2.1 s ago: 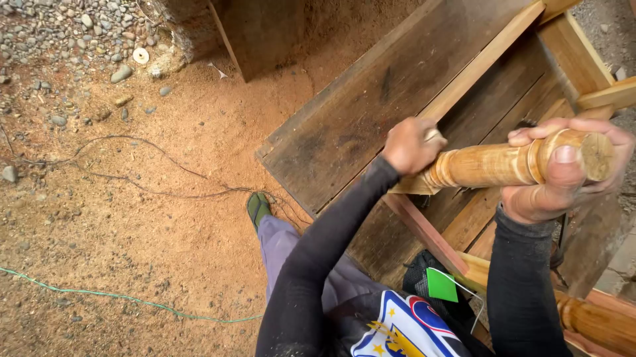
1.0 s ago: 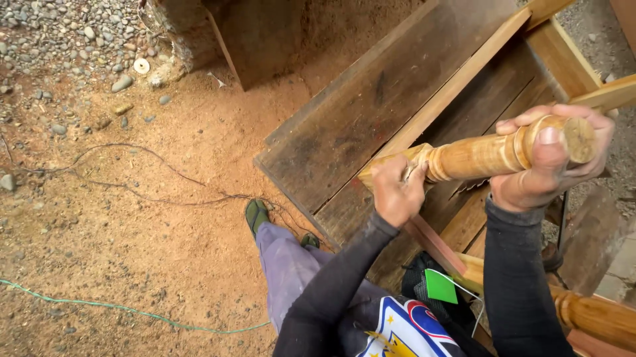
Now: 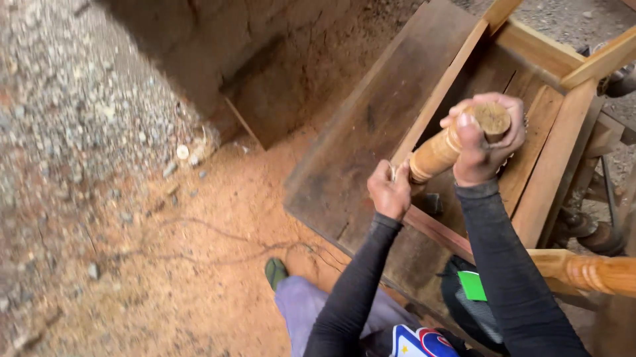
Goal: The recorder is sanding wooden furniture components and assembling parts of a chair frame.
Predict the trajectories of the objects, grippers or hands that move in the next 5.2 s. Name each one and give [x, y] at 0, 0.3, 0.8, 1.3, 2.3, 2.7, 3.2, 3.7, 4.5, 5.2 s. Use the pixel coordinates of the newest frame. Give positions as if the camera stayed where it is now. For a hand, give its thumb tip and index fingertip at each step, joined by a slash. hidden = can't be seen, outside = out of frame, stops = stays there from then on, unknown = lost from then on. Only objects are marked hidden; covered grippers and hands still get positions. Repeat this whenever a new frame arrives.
small folded piece of sandpaper: [394, 173] [388, 177] [289, 184] [260, 152] [391, 106] [421, 119] [426, 121] [443, 142] [437, 156] [427, 133]
left hand: [406, 160]/[398, 175] [403, 167]/[396, 175] [302, 184]/[301, 185] [274, 152]/[278, 155] [397, 108]/[395, 114] [430, 128]/[425, 136] [428, 127]/[419, 130] [444, 147]/[443, 153] [440, 158]/[433, 154] [435, 140]/[429, 137]
right hand: [470, 116]/[484, 102] [465, 114]/[479, 107] [451, 118]/[483, 120] [433, 125]/[472, 126] [414, 144]/[442, 150] [405, 150]/[448, 156] [411, 138]/[454, 165] [527, 90]/[524, 91] [517, 91]/[512, 100] [514, 86]/[511, 103]

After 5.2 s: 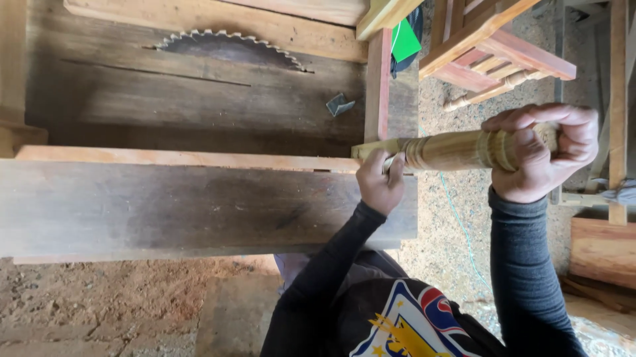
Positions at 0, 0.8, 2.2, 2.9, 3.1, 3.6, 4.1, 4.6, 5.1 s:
small folded piece of sandpaper: [391, 163] [393, 175] [394, 131] [380, 132] [376, 132] [382, 134] [388, 137] [402, 127] [392, 165]
left hand: [400, 151]/[395, 159] [402, 160]/[398, 167] [401, 131]/[396, 125] [396, 136]/[394, 131] [388, 134]/[380, 134] [406, 132]/[399, 126] [400, 136]/[395, 136] [411, 123]/[401, 127] [408, 160]/[399, 162]
right hand: [529, 131]/[535, 124] [537, 120]/[540, 119] [533, 116]/[540, 110] [518, 136]/[534, 123] [527, 143]/[537, 126] [520, 151]/[533, 132] [524, 141]/[534, 125] [522, 129]/[538, 114] [529, 133]/[537, 113]

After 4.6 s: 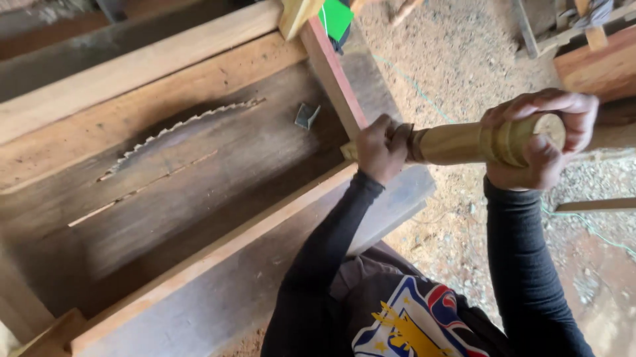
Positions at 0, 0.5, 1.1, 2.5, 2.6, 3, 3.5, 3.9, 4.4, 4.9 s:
small folded piece of sandpaper: [397, 134] [412, 184] [444, 200] [484, 171] [475, 168] [449, 159] [447, 159] [459, 159] [423, 180] [465, 151]
left hand: [404, 126]/[396, 134] [423, 171]/[416, 178] [464, 218]/[467, 207] [586, 158]/[583, 121] [581, 158]/[582, 122] [575, 159]/[579, 127] [584, 165]/[590, 136] [580, 161]/[584, 130] [585, 157]/[591, 121] [589, 154]/[591, 118]
right hand: [541, 135]/[549, 108] [555, 146]/[552, 117] [435, 210]/[420, 195] [490, 162]/[476, 161] [481, 157]/[466, 162] [467, 142]/[454, 157] [457, 150]/[446, 169] [464, 146]/[451, 156] [433, 163]/[424, 174] [475, 135]/[463, 146]

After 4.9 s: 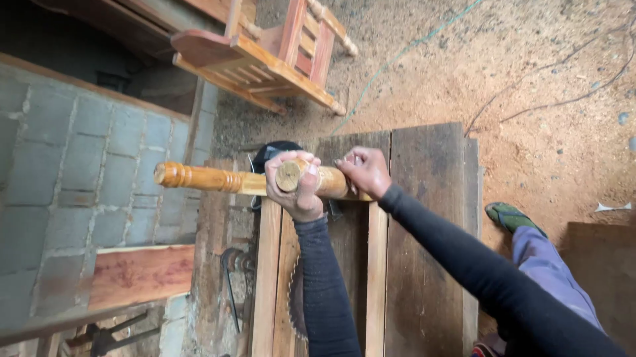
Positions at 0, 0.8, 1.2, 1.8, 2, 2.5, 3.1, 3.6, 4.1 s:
small folded piece of sandpaper: [352, 169] [353, 173] [340, 225] [341, 212] [352, 203] [349, 192] [363, 195] [360, 197] [358, 195]
right hand: [340, 161]/[347, 169] [342, 167]/[352, 175] [344, 229]/[345, 229] [346, 195]/[344, 198] [349, 192]/[352, 196] [345, 189]/[347, 185] [363, 186]/[361, 185] [363, 185]/[362, 186] [357, 174]/[358, 177]

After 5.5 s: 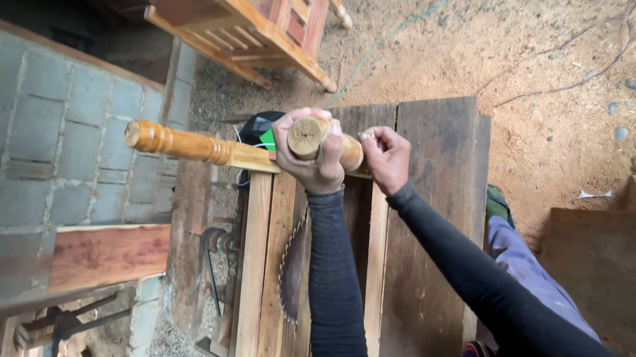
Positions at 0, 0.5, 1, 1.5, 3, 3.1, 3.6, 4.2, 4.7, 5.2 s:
small folded piece of sandpaper: [368, 141] [366, 179] [374, 178] [373, 161] hidden hidden hidden [421, 181] [396, 232] [384, 261]
left hand: [330, 133]/[304, 118] [330, 132]/[305, 116] [335, 132]/[311, 119] [334, 133]/[307, 118] [339, 138]/[315, 128] [337, 140]/[311, 126] [338, 152]/[319, 132] [367, 153]/[340, 148] [387, 234]/[393, 215] [387, 264]/[384, 265]
right hand: [366, 141]/[365, 147] [368, 166]/[370, 169] [377, 167]/[376, 168] [371, 147]/[370, 150] [371, 150]/[374, 154] [371, 165]/[376, 169] [394, 204]/[395, 207] [419, 171]/[415, 172] [403, 222]/[401, 226] [339, 195]/[340, 144]

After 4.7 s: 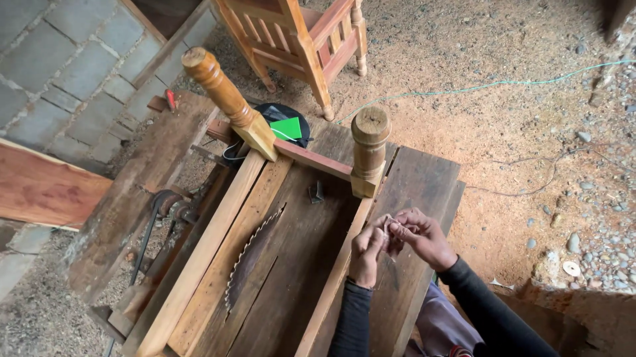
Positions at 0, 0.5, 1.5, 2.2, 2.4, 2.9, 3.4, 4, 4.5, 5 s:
small folded piece of sandpaper: [387, 231] [360, 258] [342, 280] [375, 277] [385, 279] [366, 259] [386, 246] [394, 246] [380, 289] [363, 224]
left hand: [381, 230]/[388, 217] [361, 261]/[359, 261] [340, 275]/[344, 277] [370, 282]/[370, 280] [365, 282]/[369, 286] [372, 271]/[373, 267] [385, 270]/[384, 262] [398, 261]/[398, 256] [383, 288]/[342, 266] [365, 222]/[365, 217]
right hand: [396, 225]/[391, 228] [369, 175]/[390, 134] [360, 152]/[354, 119] [390, 267]/[384, 271] [401, 264]/[397, 269] [407, 250]/[406, 236] [403, 265]/[395, 246] [407, 258]/[403, 245] [403, 275]/[397, 270] [376, 127]/[372, 88]

